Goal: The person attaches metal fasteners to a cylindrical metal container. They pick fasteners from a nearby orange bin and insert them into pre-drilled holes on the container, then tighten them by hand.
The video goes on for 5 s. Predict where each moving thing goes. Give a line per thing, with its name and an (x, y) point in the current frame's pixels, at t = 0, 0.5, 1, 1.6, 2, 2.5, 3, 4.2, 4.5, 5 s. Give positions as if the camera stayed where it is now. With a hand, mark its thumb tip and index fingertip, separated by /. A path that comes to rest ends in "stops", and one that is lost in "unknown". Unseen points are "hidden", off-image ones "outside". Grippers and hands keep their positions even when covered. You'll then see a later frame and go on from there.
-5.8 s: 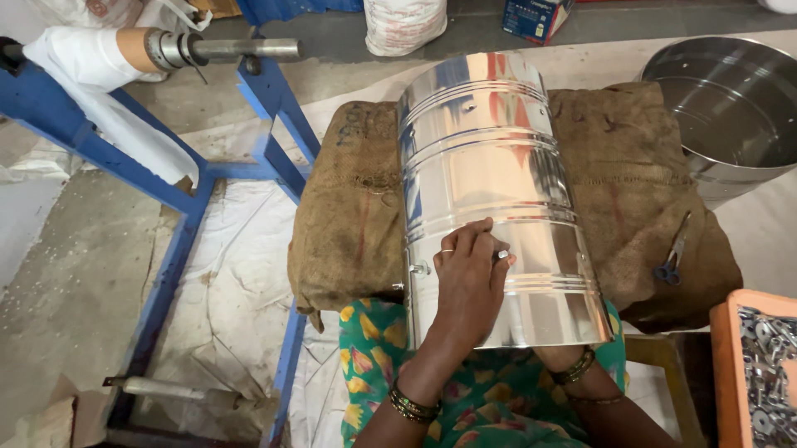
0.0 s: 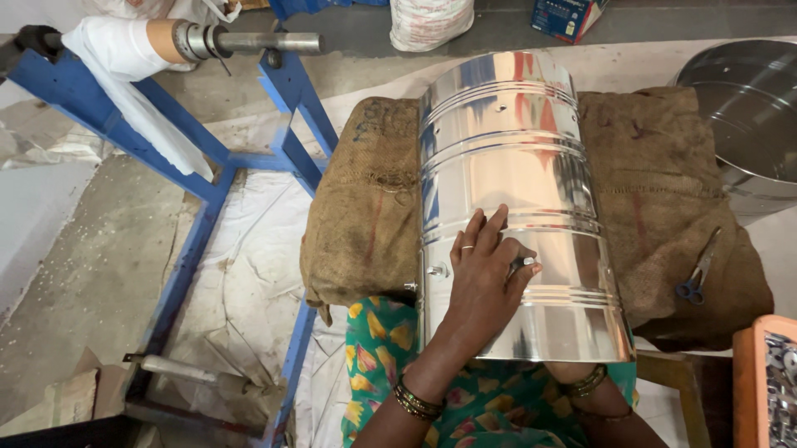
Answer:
shiny steel cylindrical container: (513, 205) (514, 206) (512, 204) (513, 206) (514, 207) (515, 207) (516, 207) (454, 189) (459, 187) (514, 196)
metal bolt fastener: (528, 261) (526, 261) (526, 259) (527, 260) (528, 261) (529, 261) (530, 262) (389, 261) (398, 255) (418, 250)
left hand: (534, 269)/(525, 258) (537, 267)/(525, 256) (536, 266)/(524, 253) (536, 268)/(521, 255) (537, 268)/(521, 256) (538, 269)/(521, 256) (538, 269)/(524, 257) (398, 262)/(394, 258) (410, 256)/(404, 251) (436, 254)/(433, 246)

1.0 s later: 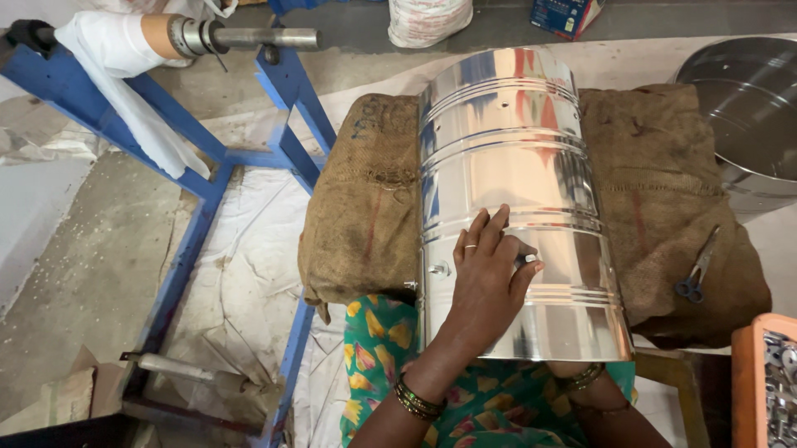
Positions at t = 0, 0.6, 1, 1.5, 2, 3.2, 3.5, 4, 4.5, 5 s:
shiny steel cylindrical container: (513, 203) (515, 206) (516, 207) (516, 206) (517, 206) (455, 188) (460, 185) (516, 195) (518, 197) (541, 197)
metal bolt fastener: (528, 259) (530, 260) (531, 262) (532, 262) (532, 262) (390, 260) (399, 254) (419, 249) (439, 256) (439, 256)
left hand: (538, 266)/(526, 253) (538, 268)/(523, 255) (539, 269)/(523, 256) (540, 269)/(523, 256) (540, 269)/(526, 257) (398, 261)/(395, 257) (411, 255)/(404, 250) (437, 253)/(434, 245) (526, 296)/(523, 250) (508, 268)/(500, 262)
right hand: (567, 294)/(544, 276) (569, 289)/(541, 271) (573, 288)/(539, 269) (565, 294)/(546, 273) (573, 293)/(547, 276) (546, 340)/(566, 291) (570, 339)/(575, 292) (589, 353)/(618, 302) (585, 324)/(609, 287) (716, 375)/(744, 338)

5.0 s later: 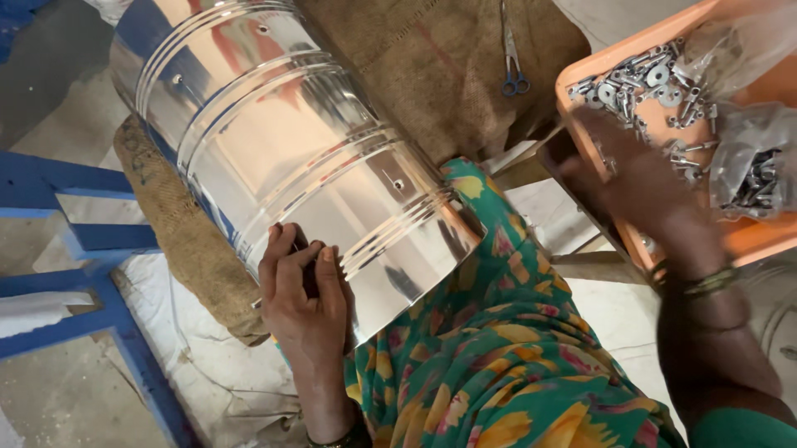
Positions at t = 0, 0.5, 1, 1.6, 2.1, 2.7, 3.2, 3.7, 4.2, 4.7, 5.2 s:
shiny steel cylindrical container: (296, 156) (296, 152) (289, 151) (285, 152) (286, 156) (285, 156) (285, 157) (288, 159) (284, 159) (263, 173) (239, 191)
round metal washer: hidden hidden hidden hidden hidden hidden hidden hidden (633, 79) (335, 245) (355, 199)
left hand: (325, 250)/(315, 249) (319, 251)/(317, 248) (316, 250)/(315, 248) (315, 249)/(314, 245) (315, 250)/(314, 245) (316, 247)/(315, 245) (315, 249)/(314, 246) (316, 250)/(313, 246) (321, 244)/(317, 241) (346, 260)/(327, 252) (323, 251)/(310, 243)
right hand: (574, 172)/(577, 119) (693, 112)/(690, 104) (688, 125)/(681, 115) (680, 112)/(670, 103) (645, 117)/(653, 130) (681, 87)/(668, 92) (599, 95)/(613, 91) (655, 82)/(651, 96) (642, 83)/(645, 91) (352, 232)/(348, 236) (359, 175)/(360, 187)

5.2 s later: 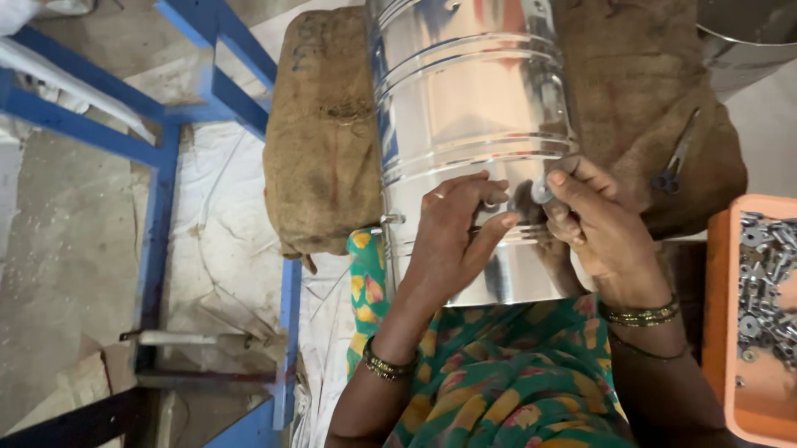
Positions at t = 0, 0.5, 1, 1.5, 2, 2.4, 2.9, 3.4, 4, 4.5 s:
shiny steel cylindrical container: (476, 127) (473, 129) (480, 134) (482, 133) (480, 128) (477, 132) (463, 133) (449, 136) (447, 138) (453, 135)
metal bolt fastener: hidden (548, 197) (551, 179) (543, 177) (517, 187) (513, 193) (510, 196) (502, 195) (493, 196) (493, 198)
round metal washer: (540, 190) (502, 199) (502, 197) (495, 190) (493, 188) (507, 191) (502, 200) (498, 200) stops
left hand: (510, 216)/(499, 203) (499, 212)/(491, 205) (500, 209)/(490, 211) (490, 200)/(486, 200) (493, 198)/(486, 203) (506, 209)/(500, 205) (475, 191)/(473, 216) (464, 187)/(467, 205) (465, 187)/(464, 203) (482, 192)/(477, 199)
right hand: (561, 174)/(552, 184) (566, 183)/(549, 153) (559, 178)/(556, 153) (566, 176)/(553, 174) (530, 190)/(536, 187) (517, 199)/(524, 192) (515, 196)/(519, 189) (513, 194)/(518, 189) (500, 193)/(495, 175) (574, 161)/(562, 172)

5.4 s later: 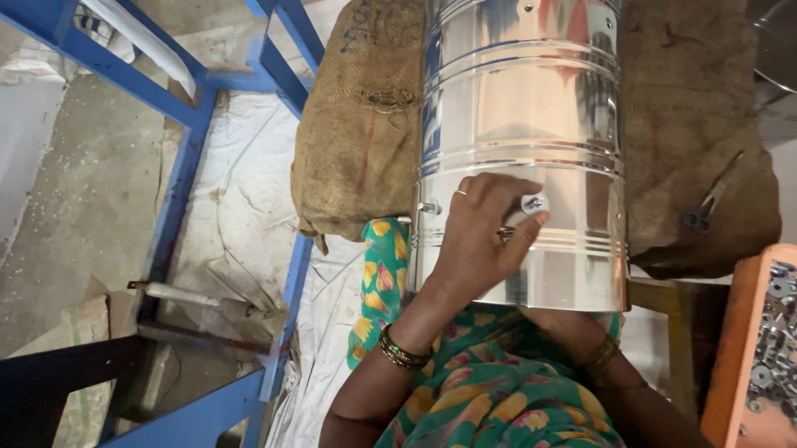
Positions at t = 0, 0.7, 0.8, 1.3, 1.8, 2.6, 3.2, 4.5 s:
right hand: (509, 271)/(504, 244) (589, 242)/(564, 230) (584, 244)/(560, 231) (598, 238)/(557, 225) (586, 244)/(554, 227) (563, 252)/(540, 234) (558, 250)/(540, 234) (564, 252)/(541, 237)

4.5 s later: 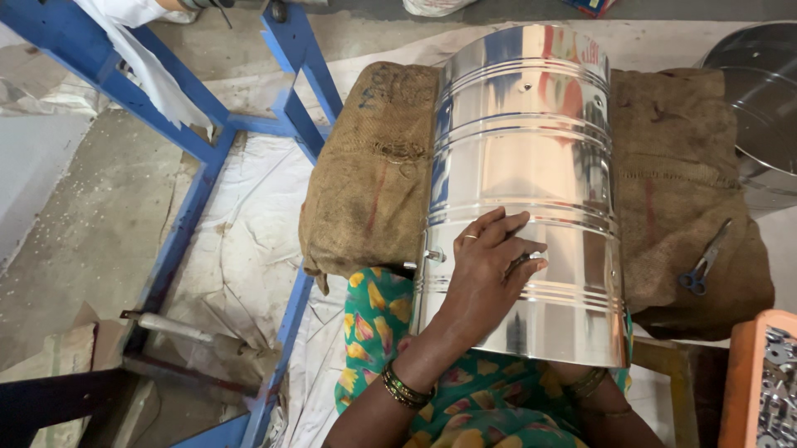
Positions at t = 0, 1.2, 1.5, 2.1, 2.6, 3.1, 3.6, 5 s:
metal bolt fastener: (534, 256) (541, 259) (540, 260) (538, 257) (541, 259) (544, 261) (530, 253) (414, 244)
left hand: (540, 265)/(539, 249) (545, 270)/(545, 253) (544, 271)/(545, 252) (544, 268)/(531, 253) (545, 268)/(534, 255) (547, 271)/(538, 255) (530, 261)/(523, 248) (414, 246)/(416, 243)
right hand: (563, 302)/(540, 285) (545, 316)/(538, 293) (550, 308)/(540, 285) (550, 314)/(545, 290) (548, 316)/(548, 290) (548, 319)/(546, 294) (539, 312)/(534, 291) (593, 369)/(613, 303)

